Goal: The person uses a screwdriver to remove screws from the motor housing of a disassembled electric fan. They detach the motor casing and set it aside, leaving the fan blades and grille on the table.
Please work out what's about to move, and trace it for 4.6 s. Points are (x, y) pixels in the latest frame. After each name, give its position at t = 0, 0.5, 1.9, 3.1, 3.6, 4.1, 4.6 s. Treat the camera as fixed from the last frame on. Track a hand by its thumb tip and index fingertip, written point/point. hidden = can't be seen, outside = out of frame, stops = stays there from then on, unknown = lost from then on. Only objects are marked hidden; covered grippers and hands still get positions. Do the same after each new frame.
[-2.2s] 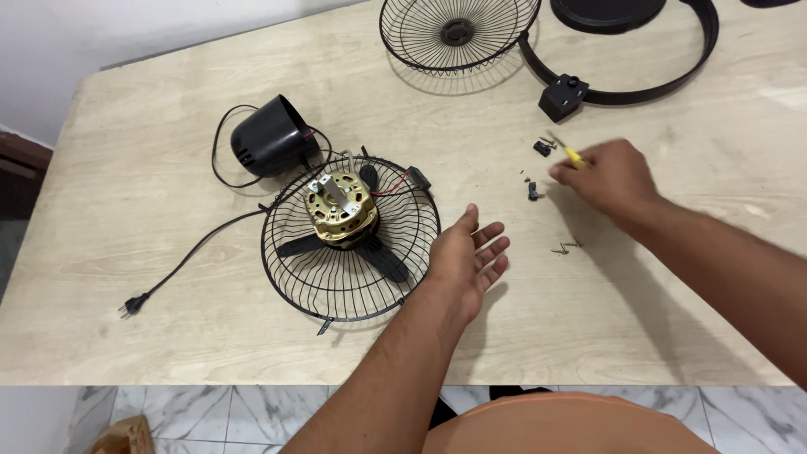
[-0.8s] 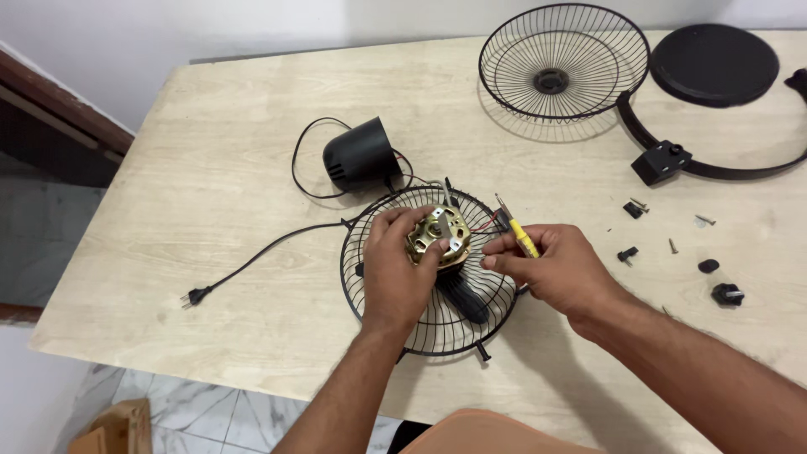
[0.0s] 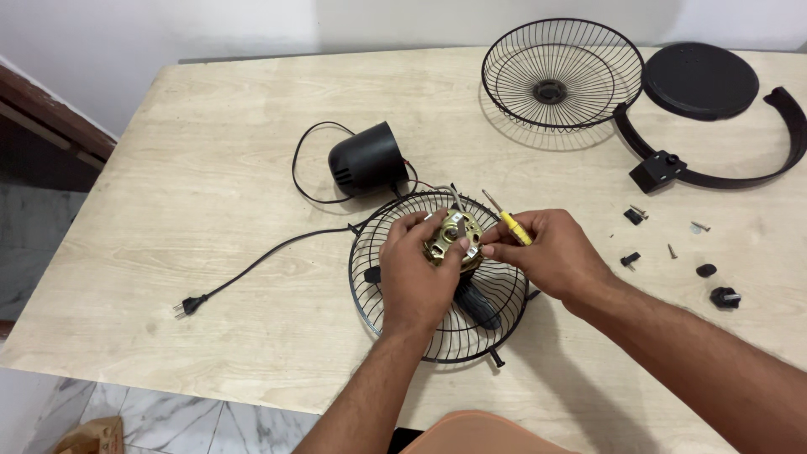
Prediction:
yellow screwdriver with red cap: (514, 227) (521, 227) (493, 233) (519, 229) (510, 229) (490, 227) (487, 228)
right hand: (485, 253)/(484, 245) (489, 251)/(487, 243) (478, 256)/(484, 247) (531, 228)/(525, 211) (532, 231)/(510, 217) (492, 222)/(502, 204) (481, 216)/(506, 203)

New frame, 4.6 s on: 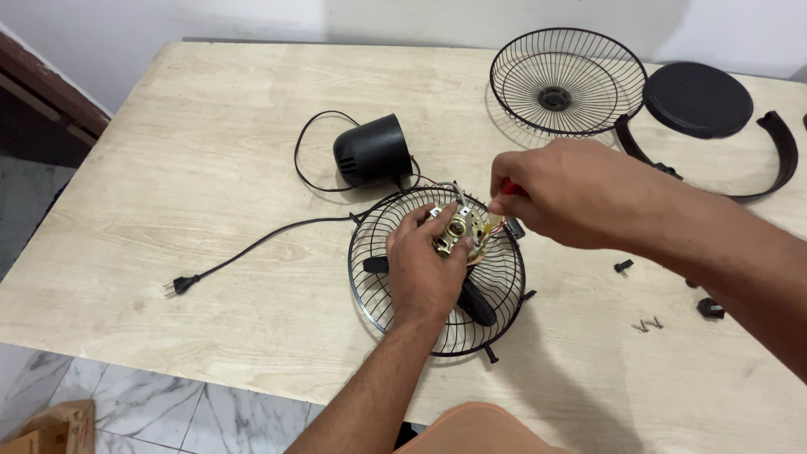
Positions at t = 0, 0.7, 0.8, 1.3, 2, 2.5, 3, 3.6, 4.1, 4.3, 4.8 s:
right hand: (490, 207)/(514, 198) (521, 225)/(498, 219) (508, 222)/(510, 212) (500, 201)/(537, 205) (490, 193)/(549, 216) (511, 224)/(512, 212) (505, 218)/(540, 228) (505, 232)/(528, 232) (507, 239)/(498, 216) (510, 228)/(545, 225) (492, 234)/(510, 219)

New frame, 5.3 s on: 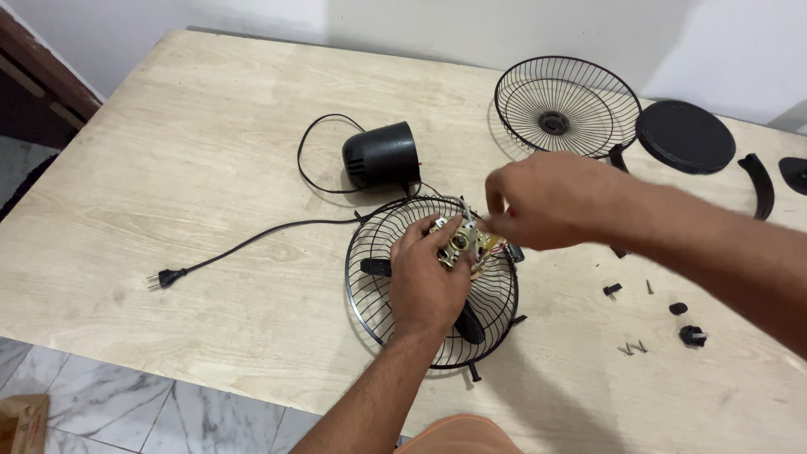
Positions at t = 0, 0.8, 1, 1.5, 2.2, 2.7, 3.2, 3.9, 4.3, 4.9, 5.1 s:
left hand: (474, 256)/(460, 221) (475, 254)/(461, 221) (475, 255)/(460, 220) (474, 255)/(459, 221) (474, 273)/(439, 222) (475, 277)/(438, 222) (472, 273)/(459, 259) (482, 268)/(474, 253) stops
right hand: (497, 230)/(509, 212) (504, 212)/(549, 233) (494, 240)/(512, 228) (510, 234)/(528, 233) (504, 252)/(507, 250) (506, 251)/(521, 245) (505, 246)/(503, 251) (506, 247)/(534, 240) (494, 245)/(511, 240) (502, 261)/(505, 237) (506, 248)/(539, 240)

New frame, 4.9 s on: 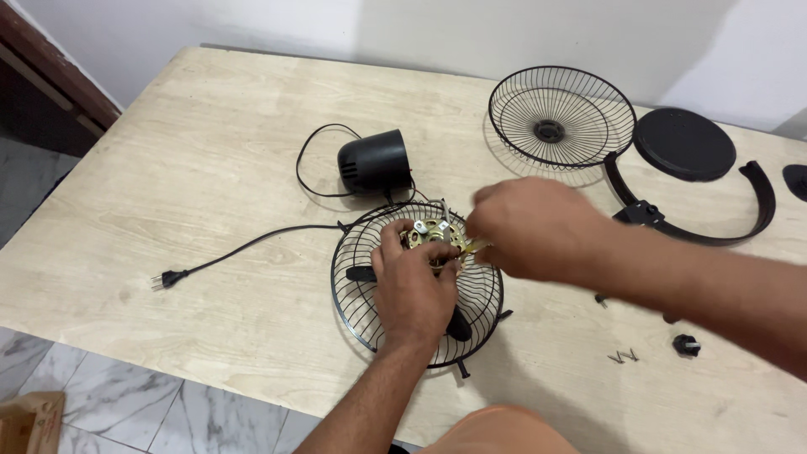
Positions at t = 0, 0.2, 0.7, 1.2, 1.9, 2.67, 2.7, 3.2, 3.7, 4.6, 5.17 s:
yellow screwdriver with red cap: (474, 247) (474, 245) (478, 244) (505, 241) (499, 243) (498, 250) (497, 250) (493, 247) (498, 246) (501, 235) (497, 236)
left hand: (459, 269)/(453, 254) (460, 267)/(454, 257) (460, 267)/(451, 259) (448, 263)/(440, 254) (447, 254)/(439, 245) (440, 255)/(437, 249) (441, 255)/(438, 249) (442, 256)/(439, 247) (447, 258)/(444, 251) (443, 262)/(454, 250) (446, 249)/(446, 243)
right hand: (478, 259)/(482, 236) (483, 247)/(516, 239) (485, 249)/(470, 241) (475, 259)/(477, 263) (460, 262)/(461, 259) (464, 260)/(467, 259) (465, 261)/(467, 259) (461, 260)/(464, 260) (471, 258)/(466, 252) (471, 248)/(472, 247) (463, 253)/(464, 249)

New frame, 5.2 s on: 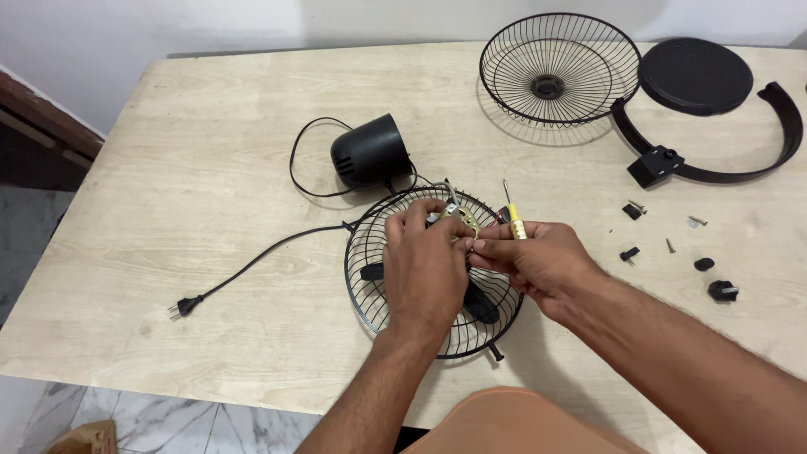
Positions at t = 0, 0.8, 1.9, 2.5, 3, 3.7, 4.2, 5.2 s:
yellow screwdriver with red cap: (516, 221) (516, 207) (515, 226) (516, 217) (498, 223) (518, 229) (508, 226) (495, 221)
left hand: (464, 244)/(464, 237) (472, 239)/(467, 233) (464, 236)/(462, 223) (467, 242)/(468, 232) (473, 237)/(467, 210) (462, 239)/(449, 209) stops
right hand: (483, 243)/(484, 238) (487, 231)/(489, 231) (492, 245)/(487, 246) (512, 228)/(507, 236) (481, 235)/(485, 233) (520, 244)/(514, 222) (520, 243)/(509, 229) (514, 222)/(507, 207)

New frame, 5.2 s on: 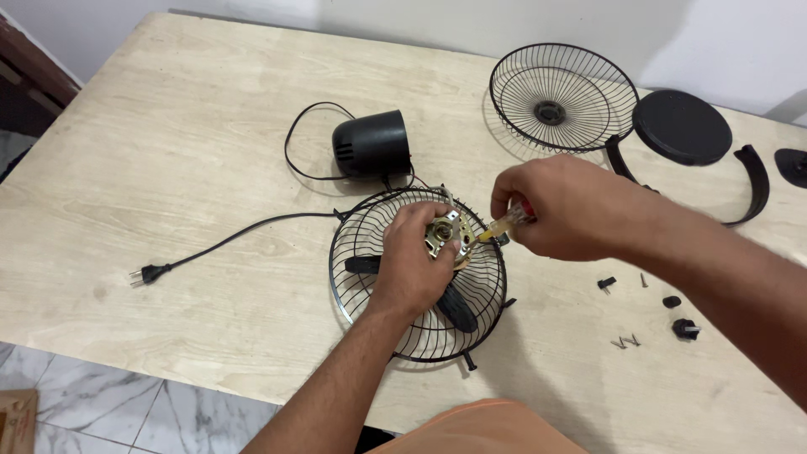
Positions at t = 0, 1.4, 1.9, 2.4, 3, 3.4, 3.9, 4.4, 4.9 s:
yellow screwdriver with red cap: (497, 228) (491, 238) (488, 240) (497, 244) (492, 241) (498, 242) (479, 247) (491, 236) (486, 236)
left hand: (455, 242)/(447, 214) (467, 270)/(447, 207) (467, 270)/(441, 206) (465, 270)/(435, 205) (471, 273)/(430, 202) (465, 275)/(427, 206) stops
right hand: (516, 232)/(509, 217) (493, 215)/(550, 233) (497, 250)/(495, 241) (505, 243)/(514, 257) (490, 250)/(500, 245) (516, 257)/(506, 244) (506, 250)/(495, 248) (488, 238)/(503, 243) (490, 242)/(511, 237)

